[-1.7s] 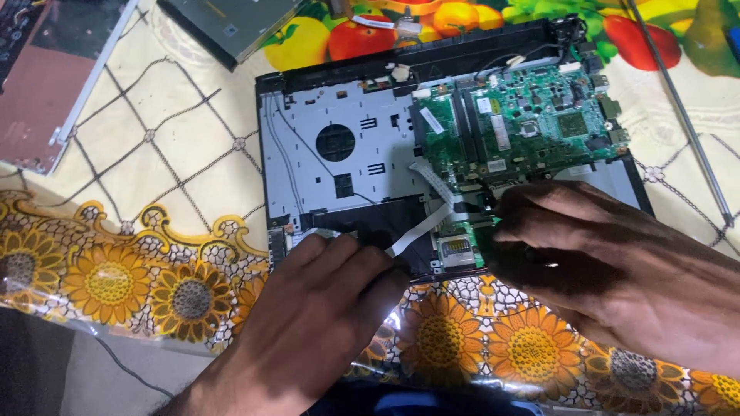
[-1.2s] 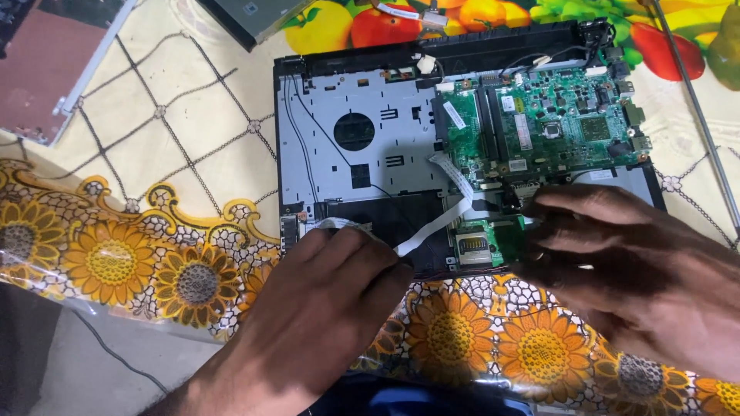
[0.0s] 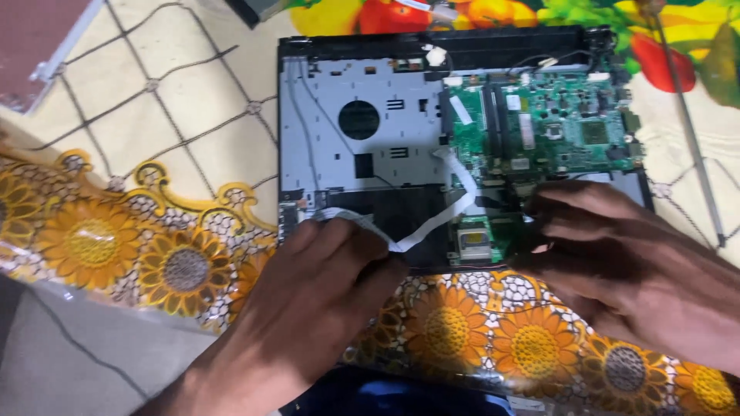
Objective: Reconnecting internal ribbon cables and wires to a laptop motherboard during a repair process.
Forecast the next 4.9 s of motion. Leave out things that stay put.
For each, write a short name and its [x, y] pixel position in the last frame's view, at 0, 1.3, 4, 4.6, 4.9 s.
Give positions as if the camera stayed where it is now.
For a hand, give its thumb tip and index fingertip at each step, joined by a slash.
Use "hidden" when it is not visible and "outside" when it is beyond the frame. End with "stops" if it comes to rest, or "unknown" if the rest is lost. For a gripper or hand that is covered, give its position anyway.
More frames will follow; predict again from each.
left hand: [388, 293]/[407, 263] [398, 312]/[400, 268] [293, 376]/[268, 342] [299, 314]/[282, 301] [410, 302]/[402, 317]
right hand: [556, 301]/[510, 265] [548, 303]/[513, 271] [636, 207]/[607, 158] [546, 338]/[533, 298] [637, 348]/[630, 318]

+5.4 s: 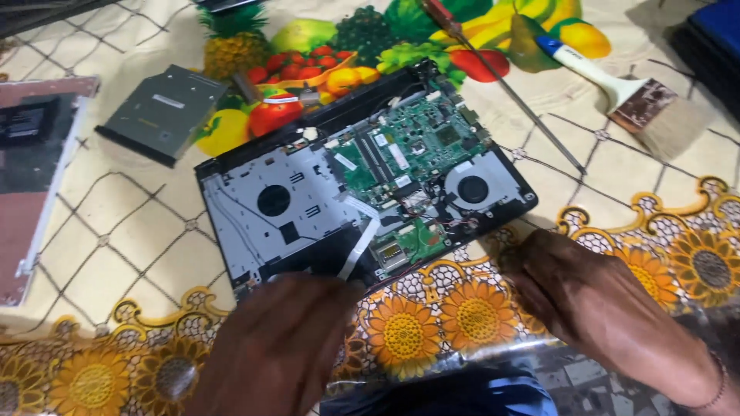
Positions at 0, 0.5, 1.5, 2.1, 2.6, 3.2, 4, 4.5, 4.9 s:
thin black antenna wire: [422, 289] [422, 289] [386, 217] [396, 217] [420, 203] [416, 203] [416, 201] [418, 206] [414, 208]
red and black speaker wire: [453, 223] [453, 223] [453, 223] [453, 223] [453, 223] [453, 223] [441, 204] [445, 213] [445, 220]
long white ribbon cable: [350, 265] [350, 265] [344, 231] [320, 184] [334, 199] [335, 200] [335, 200] [338, 198] [325, 194]
left hand: [354, 324]/[361, 291] [313, 292]/[318, 278] [382, 233]/[390, 222] [388, 222]/[391, 228] [407, 214]/[410, 209] [408, 218]/[409, 211] [407, 213]/[408, 206] [411, 220]/[409, 211] [398, 219]/[397, 215]
right hand: [513, 293]/[504, 265] [510, 292]/[507, 279] [418, 215]/[422, 218] [454, 182]/[433, 160] [473, 202]/[432, 196] [475, 201]/[428, 194] [436, 210]/[425, 200] stops

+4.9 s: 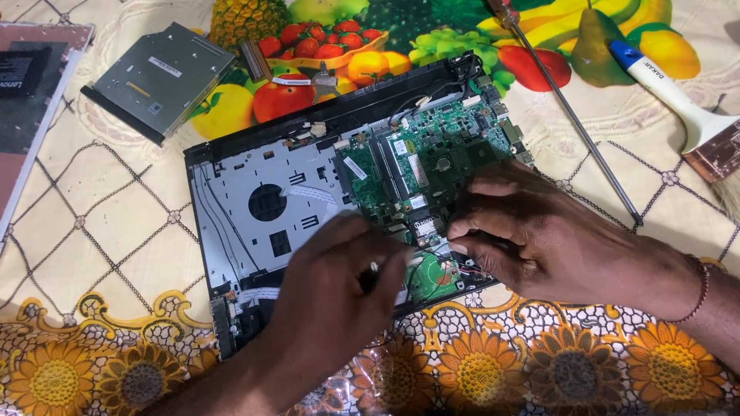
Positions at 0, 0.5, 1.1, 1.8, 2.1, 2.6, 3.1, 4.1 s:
thin black antenna wire: [430, 247] [438, 243] [433, 239] [435, 239] [445, 233] [466, 229] [438, 242] [428, 243]
red and black speaker wire: [465, 266] [463, 254] [455, 246] [464, 252] [476, 267] [476, 267] [476, 267] [454, 250]
long white ribbon cable: [328, 205] [340, 213] [340, 218] [338, 215] [330, 200] [335, 218] [324, 198] [323, 198]
left hand: [408, 257]/[407, 249] [421, 248]/[412, 263] [413, 249]/[404, 275] [421, 248]/[410, 265] [438, 290]/[416, 279] [387, 276]/[413, 258] [414, 257]/[410, 257] [426, 251]/[409, 266]
right hand: [454, 247]/[450, 238] [457, 248]/[447, 238] [454, 245]/[449, 233] [459, 254]/[447, 233] [495, 225]/[484, 206] [545, 208]/[531, 195] [480, 248]/[469, 227] [454, 253]/[429, 233]

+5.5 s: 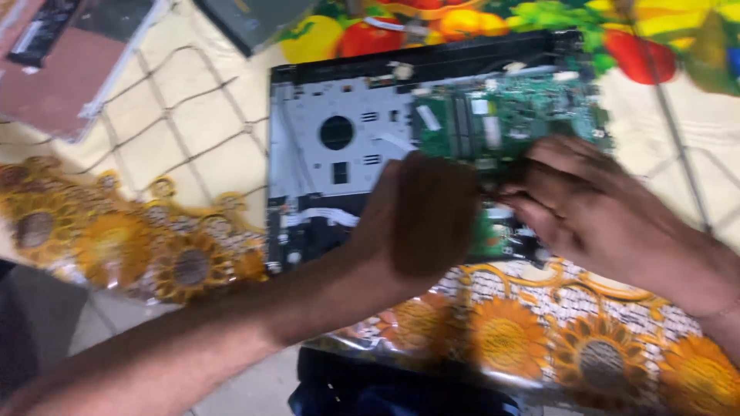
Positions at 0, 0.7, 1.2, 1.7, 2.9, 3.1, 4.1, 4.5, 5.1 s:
red and black speaker wire: hidden [547, 228] [537, 240] [529, 243] [524, 237] [520, 229] [527, 217] [530, 214] [538, 227]
left hand: [464, 202]/[453, 223] [469, 200]/[452, 241] [474, 206]/[460, 221] [470, 203]/[462, 192] [470, 215]/[467, 193] [467, 215]/[465, 199] [456, 185]/[455, 202] [461, 198]/[458, 220] [461, 209]/[459, 237]
right hand: [507, 210]/[496, 193] [567, 201]/[521, 191] [548, 206]/[512, 204] [532, 211]/[503, 207] [522, 223]/[505, 214] [526, 216]/[500, 213] [519, 213]/[500, 204] [519, 214]/[506, 199] [508, 219]/[509, 202]

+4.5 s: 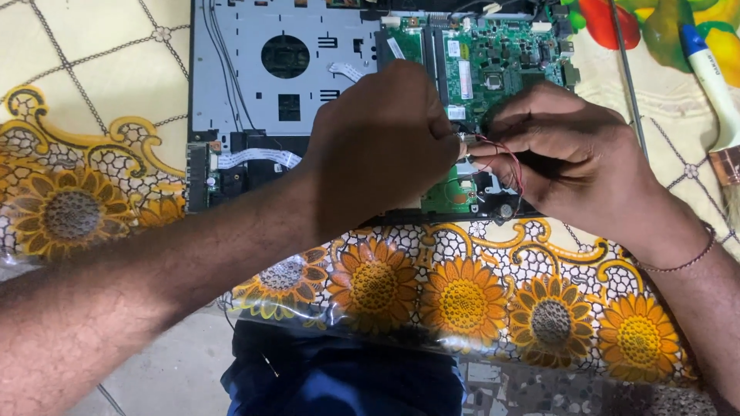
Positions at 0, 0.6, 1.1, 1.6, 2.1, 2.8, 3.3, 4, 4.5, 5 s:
thin black antenna wire: [465, 141] [465, 151] [461, 150] [463, 149] [464, 148] [488, 119] [494, 101] [490, 117] [477, 141] [485, 138]
red and black speaker wire: [509, 155] [516, 170] [503, 172] [491, 177] stops
long white ribbon cable: [272, 156] [265, 156] [272, 154] [272, 149] [257, 159] [289, 111] [270, 119] hidden hidden [350, 70]
left hand: [430, 141]/[426, 165] [429, 153]/[428, 181] [435, 155]/[428, 188] [472, 103]/[461, 143] [428, 155]/[426, 160] [474, 111]/[460, 119] [486, 106]/[484, 107] [441, 126]/[469, 123] [439, 134]/[460, 136] [440, 132]/[452, 129]
right hand: [489, 162]/[478, 144] [476, 168]/[481, 148] [480, 162]/[481, 149] [484, 157]/[476, 132] [489, 154]/[473, 132] [509, 150]/[505, 119] [471, 229]/[483, 182] [515, 131]/[504, 106] [487, 149]/[484, 129] [505, 141]/[494, 127]

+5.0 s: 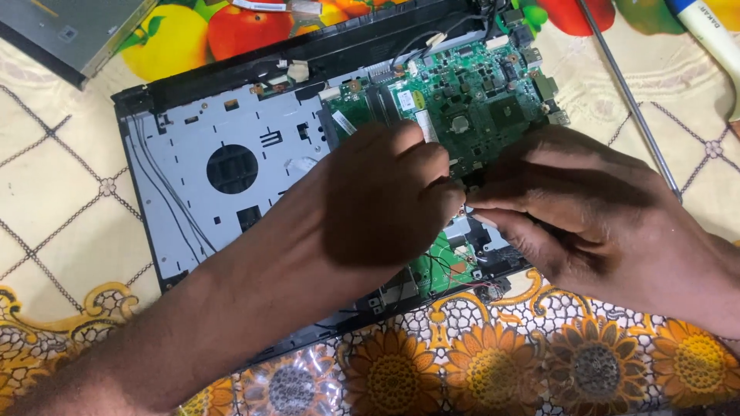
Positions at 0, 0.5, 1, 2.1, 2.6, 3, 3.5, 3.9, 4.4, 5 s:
thin black antenna wire: [465, 206] [475, 210] [432, 257] [474, 214] [481, 210] [480, 214] [481, 219] [475, 222] [469, 214] [471, 217]
long white ribbon cable: [301, 168] [317, 165] [311, 165] [244, 289] [230, 293] stops
left hand: [416, 199]/[428, 197] [465, 221]/[466, 213] [427, 258]/[407, 237] [477, 231]/[455, 224] [473, 225]/[458, 212] [471, 228]/[466, 216] [467, 227]/[468, 212] [463, 221]/[469, 215] [461, 223]/[455, 218] [460, 225]/[456, 223]
right hand: [486, 216]/[469, 203] [487, 225]/[481, 210] [495, 234]/[484, 227] [490, 230]/[477, 208] [520, 208]/[494, 210] [508, 208]/[486, 217] [502, 227]/[481, 231] [495, 241]/[478, 224] [486, 239]/[470, 219] [487, 236]/[481, 217]

